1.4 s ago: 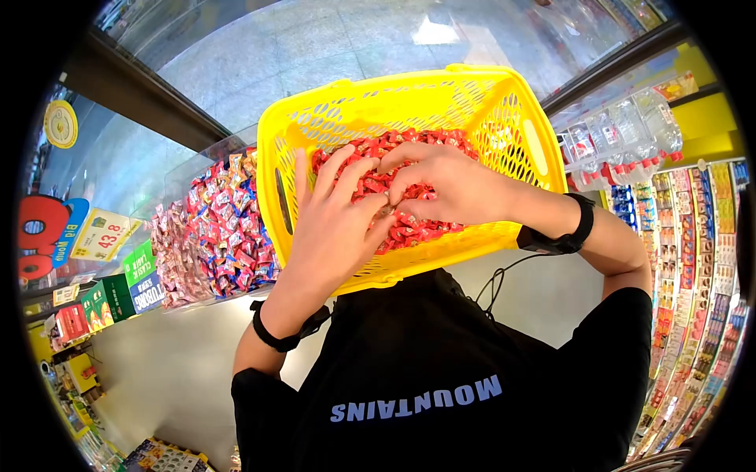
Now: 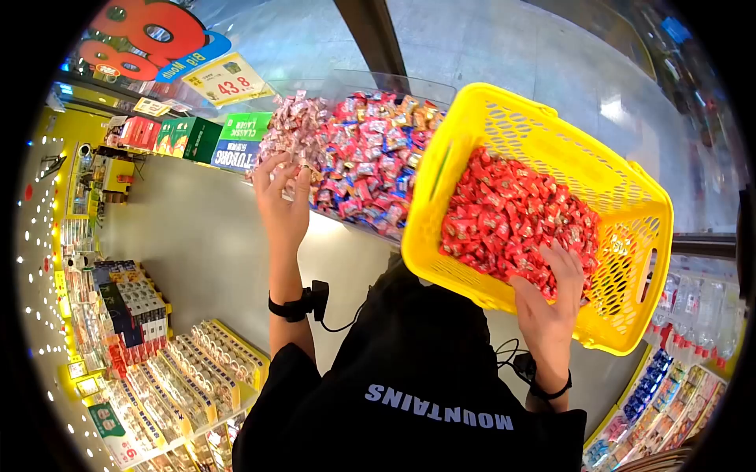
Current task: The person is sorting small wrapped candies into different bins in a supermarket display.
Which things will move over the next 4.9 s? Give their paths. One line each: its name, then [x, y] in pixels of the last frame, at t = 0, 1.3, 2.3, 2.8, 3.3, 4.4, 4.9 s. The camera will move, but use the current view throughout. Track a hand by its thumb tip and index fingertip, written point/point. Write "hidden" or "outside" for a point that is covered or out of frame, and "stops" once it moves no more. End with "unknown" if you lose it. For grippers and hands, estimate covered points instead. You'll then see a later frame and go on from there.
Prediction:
pale pink wrapped candy: [302, 169] [272, 130] [349, 156] [266, 143] [231, 146] hidden hidden
left hand: [306, 173]/[297, 171] [267, 137]/[275, 137] [346, 162]/[342, 157] [269, 144]/[266, 143] [227, 145]/[227, 146] [303, 148]/[302, 130] [450, 229]/[461, 211]
right hand: [521, 286]/[522, 278] [535, 254]/[539, 249] [525, 256]/[529, 247] [525, 254]/[529, 246] [543, 256]/[546, 252] [521, 261]/[523, 252] [546, 292]/[552, 284]

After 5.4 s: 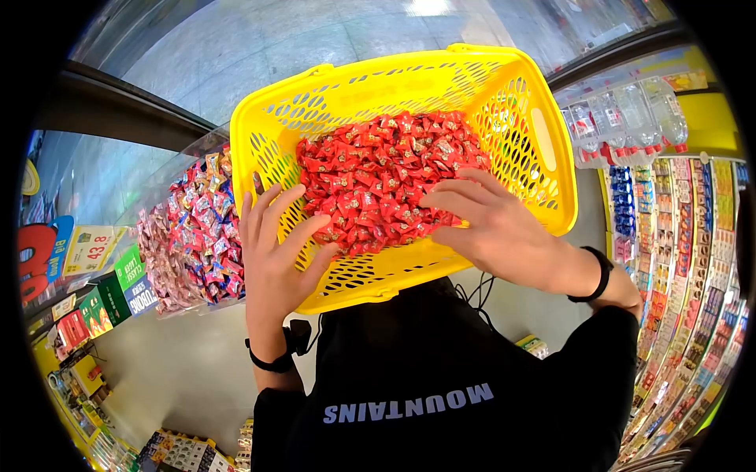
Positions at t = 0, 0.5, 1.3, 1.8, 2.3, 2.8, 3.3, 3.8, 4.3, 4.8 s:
pink and white wrapped candy: hidden hidden hidden [371, 187] [225, 225] hidden hidden hidden hidden hidden
pink wrapped candy: hidden hidden hidden hidden hidden hidden [336, 233] [252, 231] [218, 233] hidden
left hand: [322, 248]/[322, 220] [327, 244]/[320, 219] [323, 242]/[319, 219] [330, 243]/[317, 217] [232, 237]/[219, 236] [234, 238]/[217, 231] [335, 247]/[315, 230] [250, 237]/[238, 238] [222, 236]/[208, 229] [243, 235]/[233, 224]
right hand: [454, 240]/[444, 233] [438, 162]/[420, 150] [433, 169]/[423, 155] [416, 216]/[376, 197] [439, 154]/[422, 136] [442, 145]/[447, 143] [354, 237]/[341, 229] [367, 207]/[348, 183] [422, 145]/[418, 136] [415, 149]/[417, 141]

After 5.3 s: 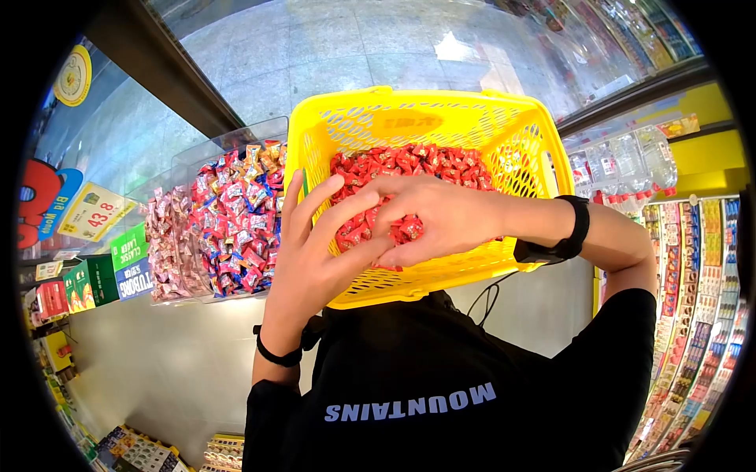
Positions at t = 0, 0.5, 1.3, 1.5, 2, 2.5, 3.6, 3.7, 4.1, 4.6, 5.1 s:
pink wrapped candy: [387, 262] [266, 232] hidden hidden hidden hidden hidden hidden hidden hidden hidden
reddish pink wrapped candy: hidden hidden hidden hidden hidden hidden hidden hidden hidden [402, 180] [355, 230]
left hand: [368, 249]/[378, 243] [253, 239]/[261, 219] [362, 236]/[366, 212] [361, 234]/[363, 211] [361, 231]/[362, 204] [375, 239]/[361, 216] [289, 237]/[275, 202] [285, 235]/[265, 199] [280, 233]/[264, 200] [279, 232]/[267, 200] [346, 241]/[337, 228]
right hand: [390, 267]/[382, 246] [421, 193]/[406, 169] [473, 209]/[469, 197] [465, 186]/[461, 178] [443, 173]/[436, 168] [400, 221]/[386, 209] [440, 186]/[430, 171] [441, 192]/[431, 176] [433, 185]/[430, 178] [415, 182]/[413, 177] [377, 233]/[366, 217]

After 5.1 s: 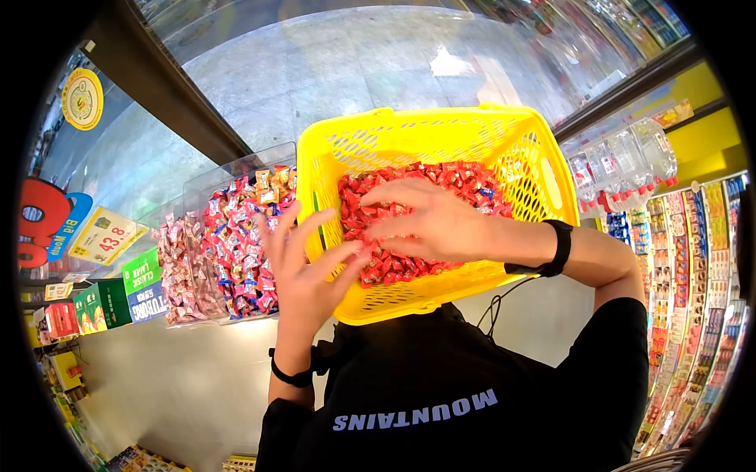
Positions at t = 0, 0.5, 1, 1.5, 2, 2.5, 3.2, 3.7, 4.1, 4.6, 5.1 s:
reddish pink wrapped candy: [367, 248] [268, 251] hidden hidden hidden hidden hidden hidden hidden hidden hidden
orange wrapped candy: hidden hidden hidden hidden hidden hidden [391, 172] [315, 252] hidden hidden hidden
left hand: [359, 259]/[350, 247] [268, 252]/[260, 249] [278, 244]/[266, 228] [291, 243]/[280, 226] [296, 246]/[286, 227] [292, 246]/[284, 223] [295, 243]/[285, 218] [324, 256]/[313, 236] [281, 245]/[263, 219] [289, 246]/[276, 220] [288, 242]/[277, 216]
right hand: [388, 250]/[377, 235] [428, 205]/[422, 191] [430, 201]/[419, 183] [437, 201]/[425, 188] [434, 205]/[412, 189] [428, 195]/[408, 175] [429, 192]/[398, 179] [392, 231]/[356, 226] [397, 192]/[371, 182] stops

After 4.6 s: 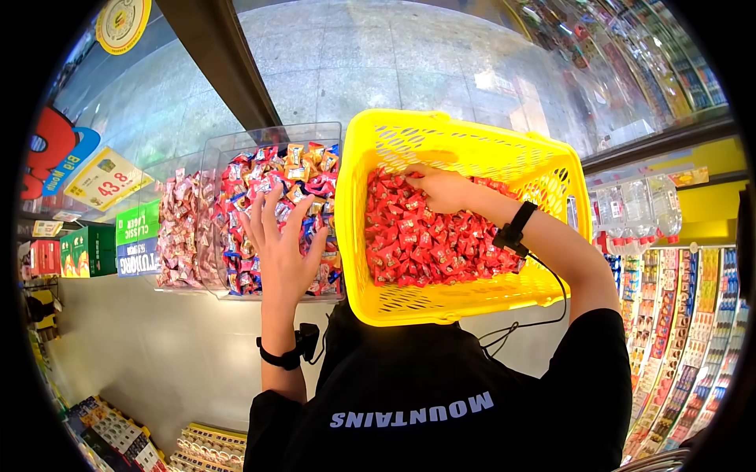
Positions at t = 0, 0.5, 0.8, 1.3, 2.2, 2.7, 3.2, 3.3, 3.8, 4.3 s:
orange wrapped candy: hidden [407, 174] [381, 205] [313, 237] hidden hidden hidden hidden hidden hidden
blue wrapped candy: [509, 215] [509, 215] [509, 215] [509, 215] [509, 215] [506, 217] [569, 240] [567, 242] [577, 243] [577, 246]
silvery pink wrapped candy: hidden hidden hidden hidden hidden hidden hidden hidden [494, 230] [553, 241]
left hand: [315, 231]/[309, 201] [317, 227]/[315, 197] [332, 226]/[342, 202] [324, 224]/[317, 221] [554, 223]/[561, 208] [500, 218]/[505, 206] [556, 245]/[564, 234] [556, 246]/[564, 234] [493, 235]/[491, 224] [553, 250]/[549, 237]
right hand: [430, 199]/[406, 180] [432, 197]/[407, 181] [436, 223]/[397, 210] [451, 282]/[427, 260] [574, 255]/[578, 244] [572, 255]/[577, 244] [575, 248]/[580, 239] [574, 250]/[579, 240] [577, 249]/[583, 245] [579, 250]/[586, 244]

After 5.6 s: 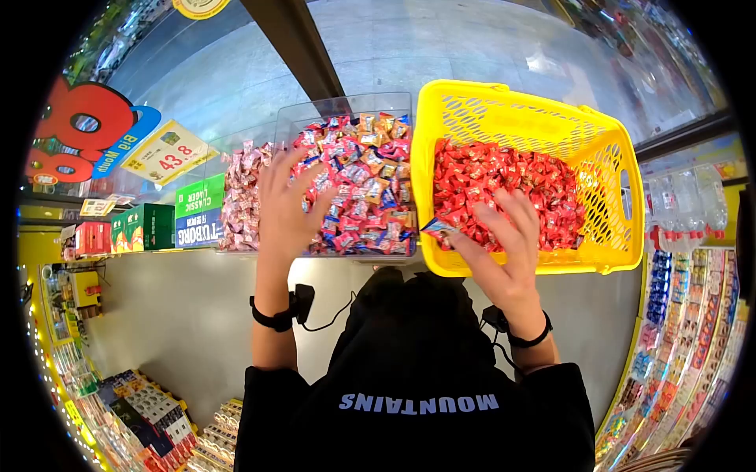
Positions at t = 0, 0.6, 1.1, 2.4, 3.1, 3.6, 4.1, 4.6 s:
blue and white wrapped candy: hidden hidden hidden [602, 224] [608, 221] [627, 220] stops
left hand: [336, 195]/[327, 170] [341, 243]/[330, 228] [406, 200]/[421, 172] [598, 234]/[596, 218] [589, 224]/[587, 215] [555, 224]/[569, 194] [562, 211]/[553, 193] [598, 205]/[607, 201]
right hand: [461, 246]/[461, 237] [464, 227]/[458, 214] [611, 243]/[619, 231] [629, 232]/[633, 216] [625, 231]/[634, 226] [625, 231]/[636, 228] [626, 227]/[635, 223] [631, 235]/[636, 230]

